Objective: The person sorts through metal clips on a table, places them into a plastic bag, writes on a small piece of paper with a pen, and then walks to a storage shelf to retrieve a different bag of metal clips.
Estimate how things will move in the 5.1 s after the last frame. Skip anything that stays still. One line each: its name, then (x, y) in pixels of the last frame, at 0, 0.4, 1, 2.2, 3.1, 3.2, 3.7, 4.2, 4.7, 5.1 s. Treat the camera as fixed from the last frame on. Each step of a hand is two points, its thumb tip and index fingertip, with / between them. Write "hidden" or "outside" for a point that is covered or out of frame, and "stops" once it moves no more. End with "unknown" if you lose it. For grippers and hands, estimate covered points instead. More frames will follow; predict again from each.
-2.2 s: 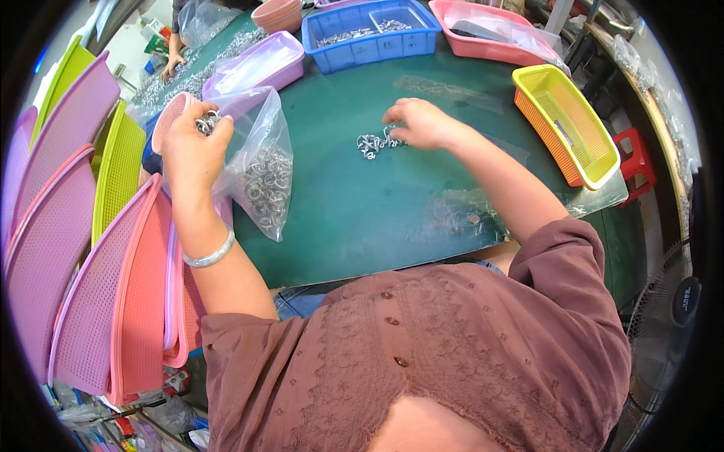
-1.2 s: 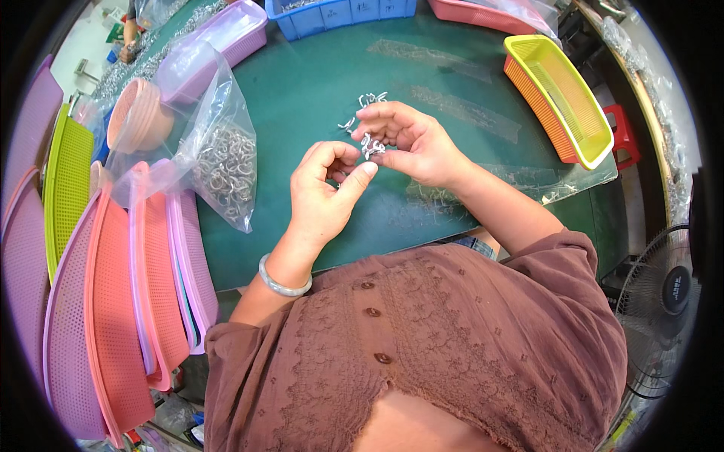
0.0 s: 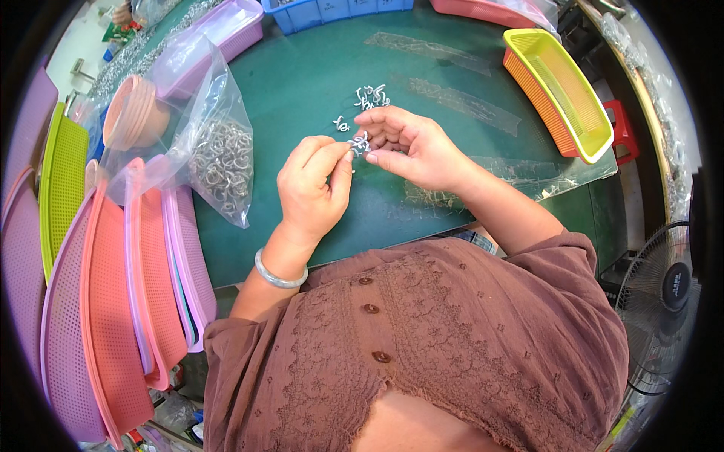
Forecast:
bunch of silver metal clips: (359, 145) (354, 145) (331, 158) (309, 186) (319, 194) (319, 194) (328, 194) (333, 197) (325, 192) (333, 188)
left hand: (347, 153)/(347, 149) (343, 153)/(346, 150) (316, 146)/(332, 146) (305, 165)/(308, 165) (313, 174)/(326, 167) (313, 173)/(326, 166) (317, 164)/(336, 164) (332, 169)/(339, 162) (315, 167)/(322, 175) (323, 157)/(341, 156)
right hand: (371, 156)/(358, 125) (371, 144)/(357, 120) (358, 156)/(337, 145) (352, 168)/(346, 157) (357, 138)/(346, 125) (358, 131)/(345, 117) (352, 154)/(342, 148) (369, 178)/(354, 173) (374, 105)/(365, 100) (369, 112)/(364, 112)

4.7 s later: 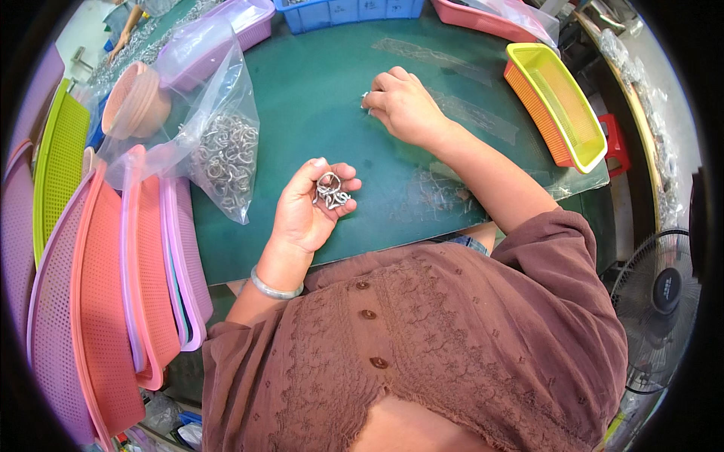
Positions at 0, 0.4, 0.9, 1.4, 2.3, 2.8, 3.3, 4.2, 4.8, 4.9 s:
bunch of silver metal clips: (330, 191) (337, 187) (347, 178) (347, 178) (345, 170) (342, 172) (341, 172) (353, 183) (127, 110) (140, 98)
left hand: (321, 165)/(328, 174) (329, 156)/(346, 156) (340, 146)/(355, 151) (334, 148)/(357, 145) (329, 146)/(352, 143) (336, 142)/(351, 138) (331, 147)/(341, 154) (328, 145)/(352, 155) (161, 85)/(154, 76) (162, 89)/(155, 80)
right hand: (379, 108)/(371, 103) (377, 115)/(370, 115) (364, 137)/(361, 144) (370, 104)/(359, 87) (393, 112)/(380, 95) (376, 142)/(365, 119) (384, 128)/(374, 117) (389, 156)/(375, 135) (427, 129)/(420, 116) (454, 106)/(447, 92)

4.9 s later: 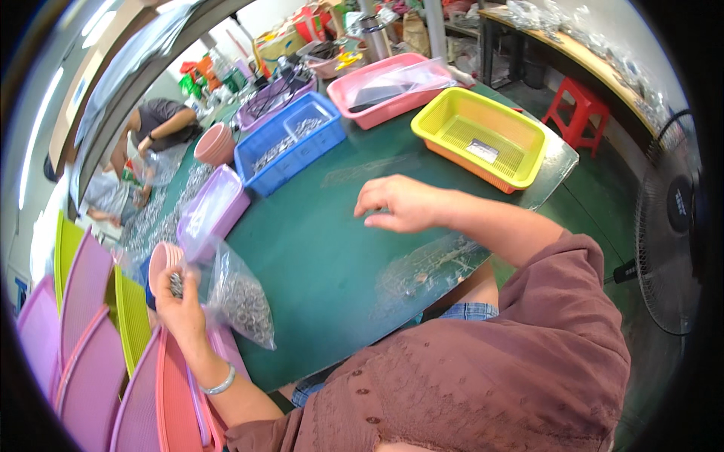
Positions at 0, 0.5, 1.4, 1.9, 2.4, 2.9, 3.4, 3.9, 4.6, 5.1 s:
small white paper slip: hidden hidden hidden hidden (356, 125) (366, 248) (368, 246) (368, 250) (372, 250) (373, 243)
clear plastic bag of paper slips: (425, 77) (423, 79) (410, 82) (417, 76) (413, 67) stops
left hand: (188, 277)/(182, 271) (283, 306)/(275, 291) (341, 335)/(324, 315) (333, 334)/(318, 313) (333, 244)/(327, 233) (358, 249)/(362, 251) (359, 248)/(358, 244) (360, 250)/(358, 247) stops
right hand: (371, 221)/(363, 212) (445, 78)/(439, 78) (422, 70)/(419, 68) (413, 51)/(413, 50) (356, 100)/(358, 102) (394, 100)/(391, 100) (443, 61)/(439, 58) (511, 116)/(506, 110) (422, 74)/(416, 72) (414, 52)/(399, 33)

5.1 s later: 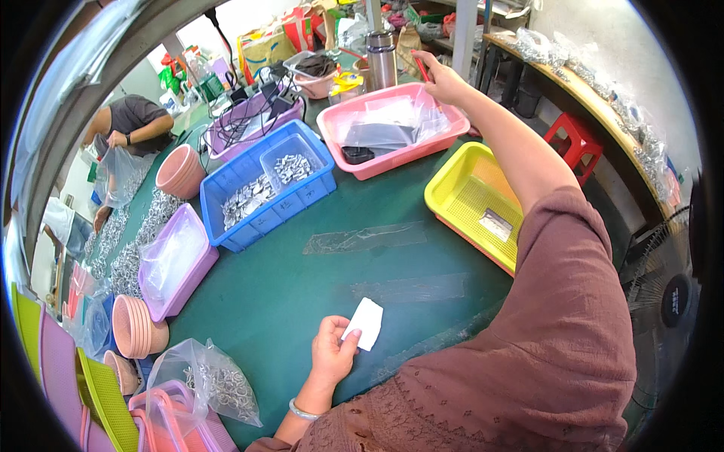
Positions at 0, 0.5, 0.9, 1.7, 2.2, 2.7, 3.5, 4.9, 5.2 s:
clear plastic bag of metal clips: (209, 382) (209, 382) (209, 382) (209, 382) (209, 382) (209, 382) (209, 382) (234, 450) outside
small white paper slip: (364, 323) (363, 331) (363, 347) (361, 347) (361, 347) (361, 347) (155, 387) hidden hidden
red pen: (423, 70) (435, 158) (396, 300) (395, 340) (398, 337) (401, 338) (381, 235) (375, 245) (375, 245)
left hand: (355, 330)/(348, 323) (344, 332)/(345, 330) (342, 348)/(336, 333) (345, 346)/(339, 332) (345, 347)/(338, 332) (345, 348)/(338, 333) (152, 403)/(149, 396) outside outside
right hand: (429, 86)/(415, 59) (434, 175)/(420, 135) (373, 297)/(359, 308) (376, 352)/(377, 343) (378, 348)/(381, 341) (381, 347)/(383, 342) (398, 236)/(381, 217) (399, 292)/(387, 276) (387, 273)/(370, 261)

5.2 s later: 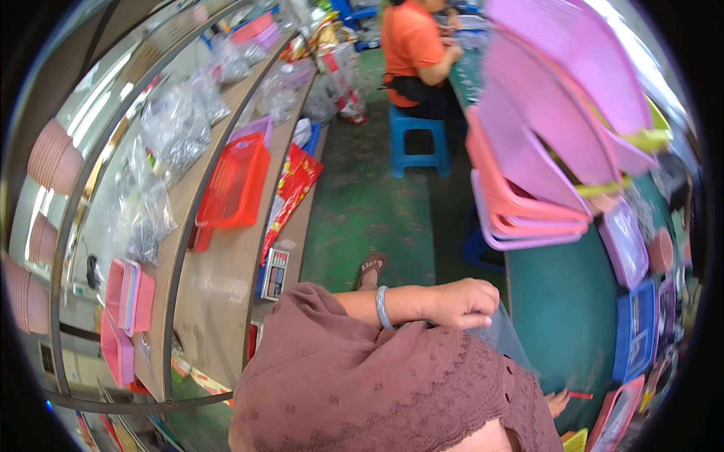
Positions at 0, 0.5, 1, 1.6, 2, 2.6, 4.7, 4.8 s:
clear plastic bag of metal clips: (503, 337) (334, 194) (338, 145) (341, 103) (338, 67) (344, 47) outside outside
small white paper slip: hidden hidden hidden hidden hidden (354, 38) outside outside
left hand: (488, 322)/(477, 316) (357, 207)/(353, 205) (330, 138)/(328, 139) (332, 88)/(327, 82) (343, 64)/(344, 64) (345, 34)/(346, 36) outside outside
right hand: (555, 395)/(567, 388) (430, 254)/(437, 247) (329, 153)/(323, 145) (334, 89)/(337, 91) (330, 48)/(335, 48) (355, 9)/(358, 8) (414, 23)/(415, 25) (413, 22)/(414, 25)

